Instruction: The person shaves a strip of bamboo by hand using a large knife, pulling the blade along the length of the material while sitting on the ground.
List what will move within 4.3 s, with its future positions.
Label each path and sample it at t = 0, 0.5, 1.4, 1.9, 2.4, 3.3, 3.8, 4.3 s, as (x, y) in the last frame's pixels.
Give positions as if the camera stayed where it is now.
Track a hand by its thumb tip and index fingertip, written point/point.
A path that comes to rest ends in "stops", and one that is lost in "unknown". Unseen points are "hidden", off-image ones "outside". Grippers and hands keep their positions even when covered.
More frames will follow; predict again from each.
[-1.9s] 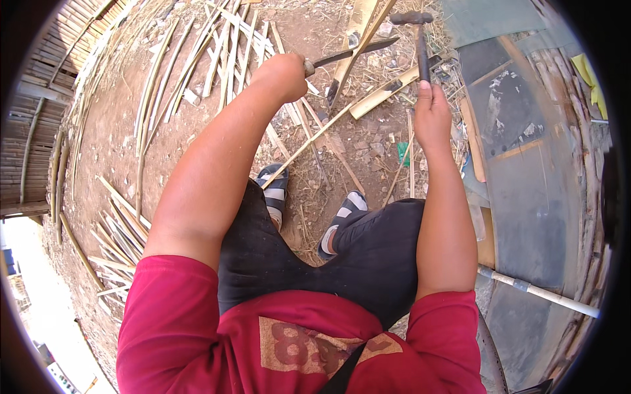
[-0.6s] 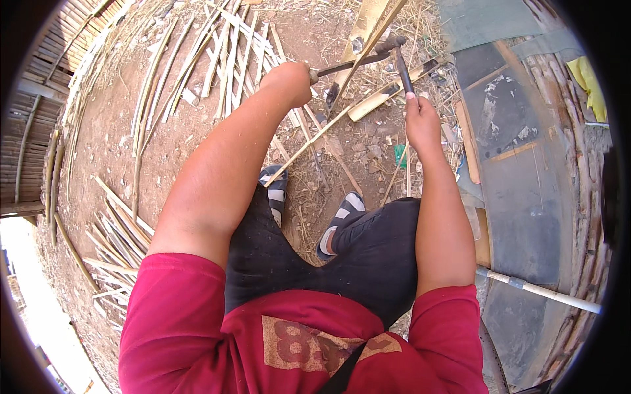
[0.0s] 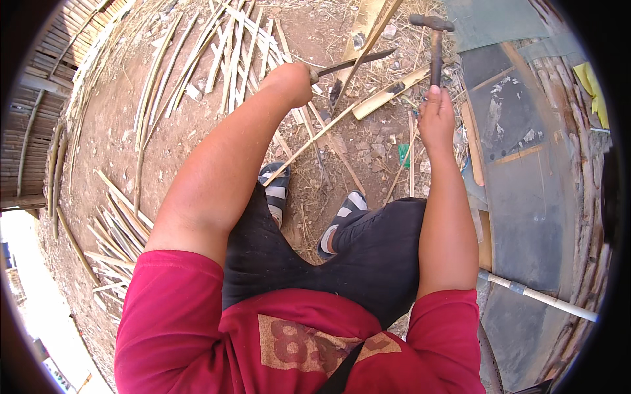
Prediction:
large knife with wooden handle: (345, 65) (345, 70) (343, 72) (339, 69) (339, 73) (340, 77) (332, 76) (333, 80)
hammer with dark handle: (436, 54) (400, 74) (415, 58) (413, 44) (411, 54) (426, 57) (456, 46) (440, 50)
bamboo strip with long black patch: (373, 39) (375, 41) (372, 40) (363, 41) (368, 44) (375, 53) (355, 53) (359, 53)
pale split bamboo slat: (360, 34) (363, 35) (360, 33) (352, 34) (355, 37) (361, 47) (346, 42) (349, 46)
left hand: (306, 86)/(300, 84) (310, 86)/(303, 84) (301, 89)/(304, 85) (298, 89)/(301, 86) (297, 94)/(306, 89) (302, 94)/(306, 91) (291, 94)/(298, 92) (296, 99)/(298, 97)
right hand: (431, 87)/(422, 96) (408, 98)/(412, 111) (418, 87)/(413, 101) (411, 77)/(408, 90) (408, 86)/(407, 97) (430, 92)/(426, 107) (444, 79)/(435, 89) (429, 83)/(422, 93)

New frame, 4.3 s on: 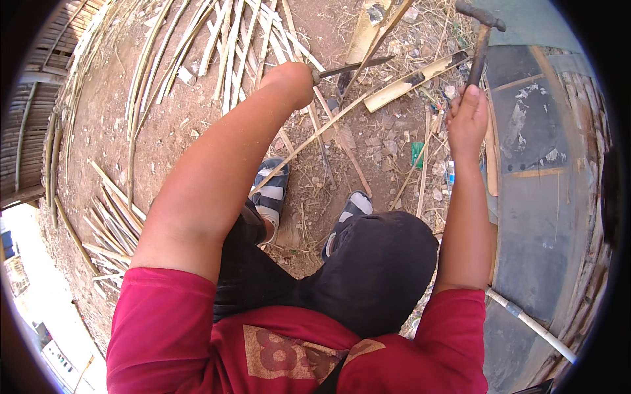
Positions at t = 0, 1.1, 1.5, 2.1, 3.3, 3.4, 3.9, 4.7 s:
large knife with wooden handle: (345, 69) (339, 78) (343, 84) (335, 86) (335, 93) (330, 92) (328, 93) (319, 116)
hammer with dark handle: (480, 51) (414, 85) (392, 90) (427, 63) (391, 93) (394, 85) (414, 73) (389, 114)
bamboo strip with long black patch: (380, 39) (397, 34) (413, 41) (392, 48) (390, 50) (381, 49) (378, 57) (260, 181)
pale split bamboo slat: (367, 30) (363, 21) (377, 27) (363, 33) (359, 37) (353, 37) (351, 45) (250, 78)
left hand: (299, 90)/(301, 86) (298, 98)/(303, 93) (302, 101)/(308, 98) (293, 105)/(302, 101) (296, 110)/(305, 106) (293, 110)/(302, 106) (290, 111)/(298, 109) (284, 127)/(288, 125)
right hand: (462, 88)/(451, 98) (422, 108)/(421, 118) (412, 106)/(410, 117) (427, 94)/(419, 103) (401, 108)/(400, 119) (405, 103)/(403, 116) (409, 97)/(405, 109) (395, 133)/(395, 144)

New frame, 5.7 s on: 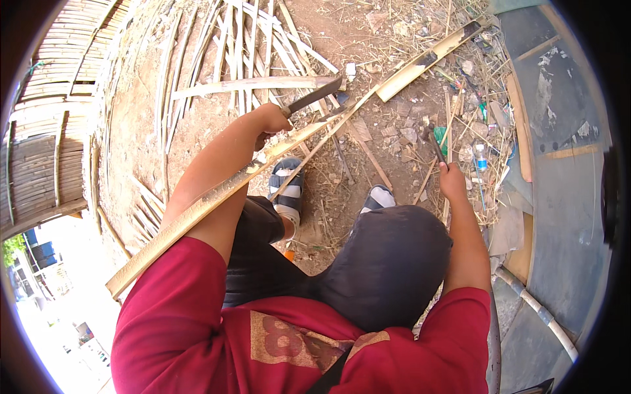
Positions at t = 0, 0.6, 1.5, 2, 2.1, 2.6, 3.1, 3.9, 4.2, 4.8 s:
large knife with wooden handle: (308, 99) (318, 64) (380, 24) outside outside (170, 78) (240, 99) (298, 54) (311, 30) (300, 34)
hammer with dark handle: (436, 148) hidden hidden (426, 195) stops
bamboo strip with long black patch: (232, 187) (232, 187) (218, 205) (115, 154) (105, 118) (103, 165) (199, 188) (143, 139) (144, 133) (147, 135)
left hand: (290, 128)/(275, 131) (321, 65)/(322, 86) (269, 182)/(267, 175) (134, 97)/(149, 59) (116, 78)/(127, 47) (156, 243)/(160, 233) (197, 281)/(204, 276) (161, 245)/(166, 249) (158, 242)/(162, 244) (161, 240)/(165, 242)
right hand: (441, 163)/(446, 168) (353, 73)/(362, 108) (368, 39)/(354, 46) (378, 18)/(377, 4) (380, 22)/(379, 7) (286, 159)/(317, 101) (367, 138)/(366, 107) (421, 100)/(418, 65) (427, 88)/(424, 55) (419, 84)/(421, 54)

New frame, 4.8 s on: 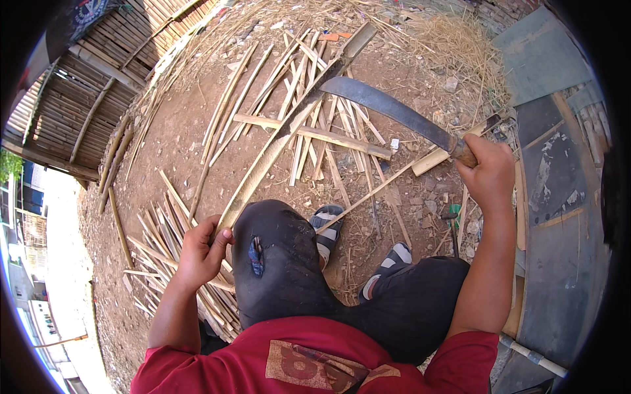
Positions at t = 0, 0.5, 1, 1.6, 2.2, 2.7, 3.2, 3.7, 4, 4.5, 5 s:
large knife with wooden handle: (399, 112) (400, 114) (376, 113) (353, 126) (389, 112) (389, 109) (429, 94) (414, 92) (374, 103) (395, 95) (394, 98)
bamboo strip with long black patch: (285, 133) (287, 135) (301, 134) (320, 133) (335, 147) (337, 146) (345, 147) (341, 141) (342, 140) (346, 145) (350, 153)
left hand: (229, 229)/(228, 234) (232, 231)/(231, 237) (240, 225)/(236, 225) (254, 225)/(250, 218) (250, 216)/(247, 202) (245, 214)/(242, 203) (255, 220)/(257, 225) (254, 220)/(259, 222) (266, 210)/(271, 215) (274, 206)/(278, 212) (275, 214)/(277, 223)
right hand: (461, 161)/(466, 144) (460, 164)/(466, 146) (434, 165)/(441, 148) (420, 170)/(425, 147) (436, 168)/(440, 149) (438, 164)/(441, 143) (453, 155)/(458, 140) (444, 156)/(451, 145) (424, 158)/(428, 136) (431, 154)/(438, 138) (431, 159)/(434, 142)

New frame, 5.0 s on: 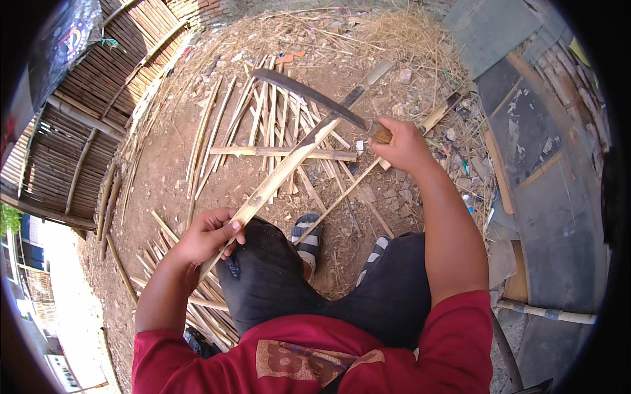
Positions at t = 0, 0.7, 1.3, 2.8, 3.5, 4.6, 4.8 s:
large knife with wooden handle: (325, 102) (302, 126) (306, 121) (322, 112) (362, 95) (275, 164) (328, 103)
left hand: (240, 222)/(244, 231) (233, 234)/(237, 239) (224, 245)/(228, 252) (220, 246)/(218, 240) (202, 240)/(205, 232) (225, 238)/(227, 245) (225, 230)/(223, 223)
right hand: (372, 147)/(373, 130) (367, 158)/(363, 134) (368, 152)/(368, 134) (371, 154)/(372, 135) (392, 144)/(394, 131) (345, 178)/(337, 159) (375, 151)/(375, 132)

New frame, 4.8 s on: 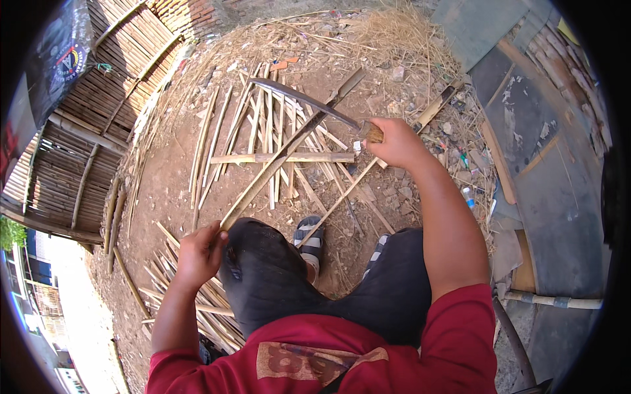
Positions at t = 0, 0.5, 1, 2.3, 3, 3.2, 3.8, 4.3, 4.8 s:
large knife with wooden handle: (317, 105) (300, 108) (271, 159) (282, 77) (366, 55) (395, 43) (243, 143) (255, 210) (264, 194)
bamboo strip with long black patch: (284, 153) (295, 150) (290, 144) (296, 149) (293, 171) (289, 163) (240, 143) (272, 201) (275, 208)
left hand: (224, 235)/(222, 228) (230, 233)/(228, 222) (231, 235)/(229, 231) (250, 228)/(255, 225) (229, 279)/(213, 262) (223, 262)/(210, 247) (206, 245)/(201, 252) (237, 303)/(231, 312) (243, 303)/(239, 312)
right hand: (367, 149)/(366, 131) (352, 150)/(354, 129) (342, 173)/(334, 150) (306, 162)/(306, 151) (343, 113)/(345, 110) (366, 91)/(368, 87) (292, 180)/(301, 154) (316, 202)/(313, 186) (328, 197)/(326, 184)

